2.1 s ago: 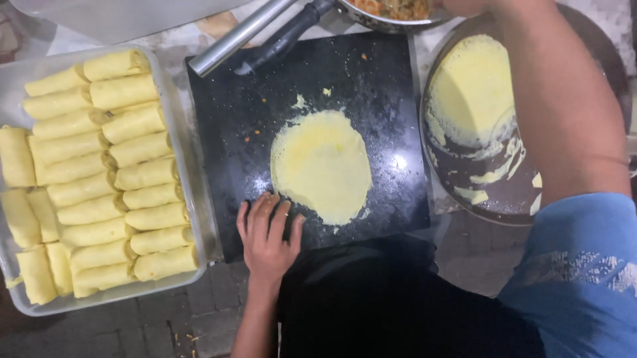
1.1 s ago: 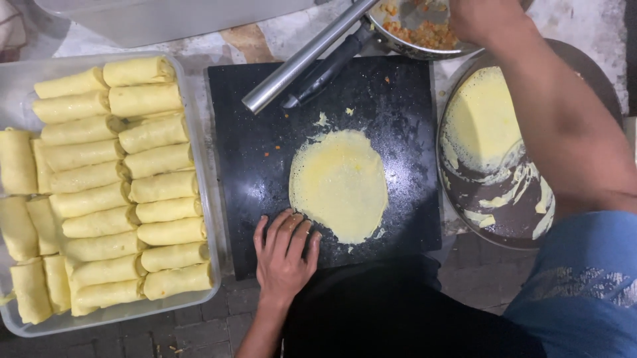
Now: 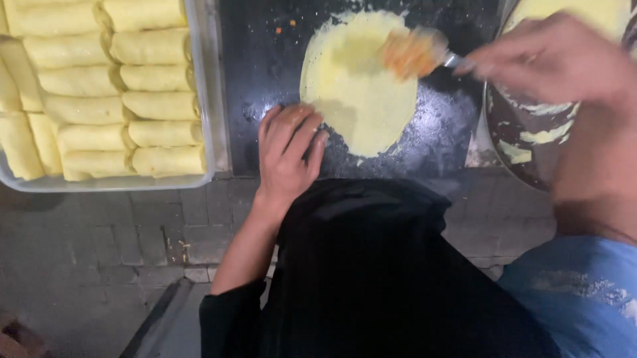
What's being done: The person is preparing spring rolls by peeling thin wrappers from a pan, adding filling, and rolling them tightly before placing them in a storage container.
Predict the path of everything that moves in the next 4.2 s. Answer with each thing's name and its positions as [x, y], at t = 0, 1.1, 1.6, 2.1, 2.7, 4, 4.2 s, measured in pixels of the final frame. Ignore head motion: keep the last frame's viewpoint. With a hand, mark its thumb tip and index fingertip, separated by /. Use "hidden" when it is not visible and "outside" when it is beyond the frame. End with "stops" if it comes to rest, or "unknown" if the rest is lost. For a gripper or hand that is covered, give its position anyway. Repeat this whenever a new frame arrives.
metal spoon: [440, 57] [442, 71] hidden hidden hidden hidden hidden
left hand: [324, 133]/[323, 120] [357, 131]/[357, 122] [366, 126]/[361, 95] [375, 84]/[386, 84] [352, 121]/[358, 112] [379, 125]/[381, 115] [381, 121]/[382, 113]
right hand: [483, 71]/[466, 70] [476, 102]/[461, 101] unknown

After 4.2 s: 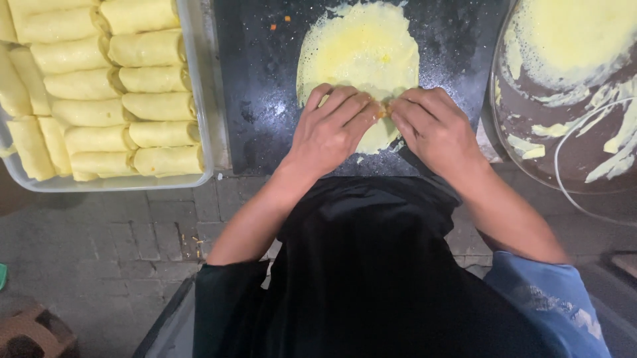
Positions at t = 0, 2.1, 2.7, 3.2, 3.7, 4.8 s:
round yellow spring roll wrapper: [358, 76] [358, 76] [360, 69] [360, 65] [361, 59] [358, 58]
left hand: [376, 117]/[377, 109] [349, 144]/[342, 135] [357, 139]/[345, 125] [355, 115]/[349, 114] [328, 79]/[319, 63] [320, 101]/[317, 100]
right hand: [392, 110]/[392, 107] [449, 49]/[445, 33] [370, 128]/[378, 121] [372, 128]/[380, 117] [412, 70]/[406, 64] [403, 96]/[404, 90]

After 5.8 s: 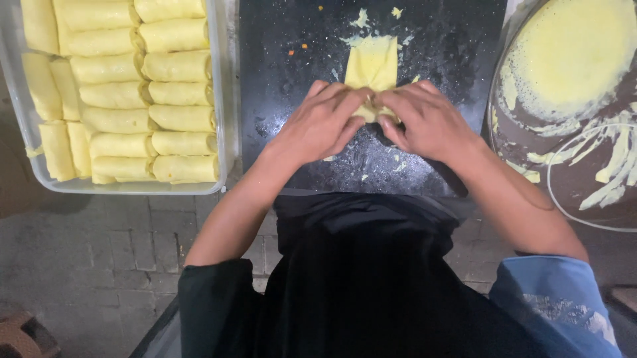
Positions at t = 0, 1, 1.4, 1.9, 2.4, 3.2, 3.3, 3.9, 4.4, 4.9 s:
round yellow spring roll wrapper: [371, 78] [373, 77] [375, 73] [354, 70] [362, 75] [365, 58] [363, 54] [376, 106] [259, 67] [52, 128]
left hand: [366, 119]/[374, 99] [362, 106]/[365, 92] [365, 99]/[363, 77] [349, 57]/[343, 45] [368, 79]/[366, 61] [367, 67]/[366, 30] [360, 63]/[361, 30] [356, 118]/[355, 68] [280, 161]/[278, 139] [276, 150]/[272, 149]
right hand: [380, 119]/[375, 103] [378, 115]/[379, 95] [389, 76]/[392, 62] [371, 68]/[365, 55] [379, 88]/[375, 64] [373, 75]/[379, 37] [375, 71]/[375, 38] [371, 111]/[361, 106] [257, 129]/[239, 81] [55, 159]/[23, 148]

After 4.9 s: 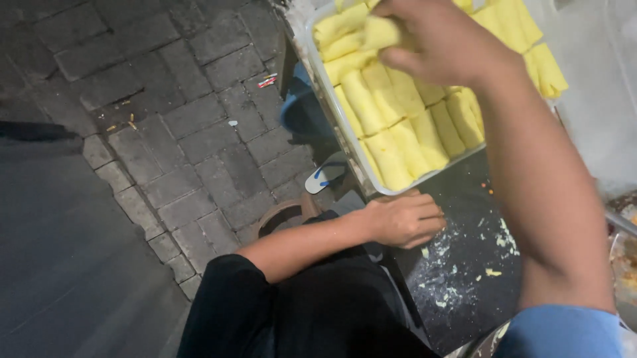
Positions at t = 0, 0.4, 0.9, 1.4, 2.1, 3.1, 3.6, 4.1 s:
round yellow spring roll wrapper: [381, 33] [347, 46] [356, 57] stops
ragged yellow spring roll wrapper: [548, 350] [548, 350] [548, 350] [548, 350] [533, 347] [533, 350] [521, 340] [533, 352]
left hand: [437, 228]/[440, 226] [437, 229]/[436, 227] [449, 243]/[448, 238] [508, 320]/[517, 314] [542, 313]/[552, 311] [560, 325]/[555, 322] [542, 308]/[560, 320] [556, 328]/[552, 331]
right hand: [373, 56]/[365, 15] [391, 74]/[366, 43] [623, 337]/outside outside [575, 342]/[580, 336] [563, 354]/[573, 343] [556, 344]/[553, 337] [552, 357]/[575, 339]

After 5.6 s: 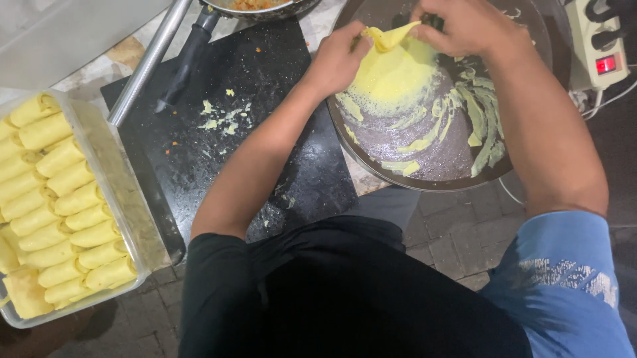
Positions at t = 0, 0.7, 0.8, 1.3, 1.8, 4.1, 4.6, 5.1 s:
ragged yellow spring roll wrapper: [392, 66] [401, 74] [405, 77] [395, 127] [248, 202] [220, 155] stops
left hand: [369, 38]/[367, 48] [375, 52]/[359, 67] [378, 56]/[362, 71] [364, 86]/[348, 104] [198, 168]/[192, 189] [219, 199]/[207, 183] [228, 190]/[212, 172] [237, 140]/[206, 103]
right hand: [414, 31]/[416, 26] [432, 57]/[431, 54] [439, 65]/[436, 59] [444, 105]/[439, 92] [277, 153]/[276, 151] unknown

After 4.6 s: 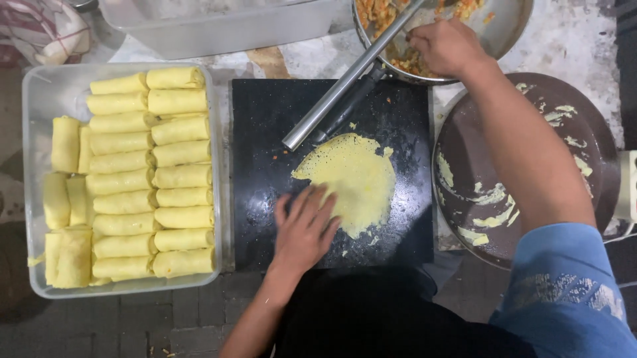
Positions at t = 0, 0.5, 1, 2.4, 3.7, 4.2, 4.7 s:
metal spoon: [404, 40] [431, 56] [430, 91] [376, 194] hidden hidden hidden
left hand: [342, 216]/[336, 195] [362, 173]/[357, 135] [330, 176]/[327, 147] [352, 217]/[355, 204] [350, 225]/[352, 219] [342, 226]/[344, 221] [352, 217]/[348, 203]
right hand: [415, 37]/[414, 47] [444, 54]/[439, 52] [463, 102]/[458, 107] [409, 214]/[407, 210] unknown

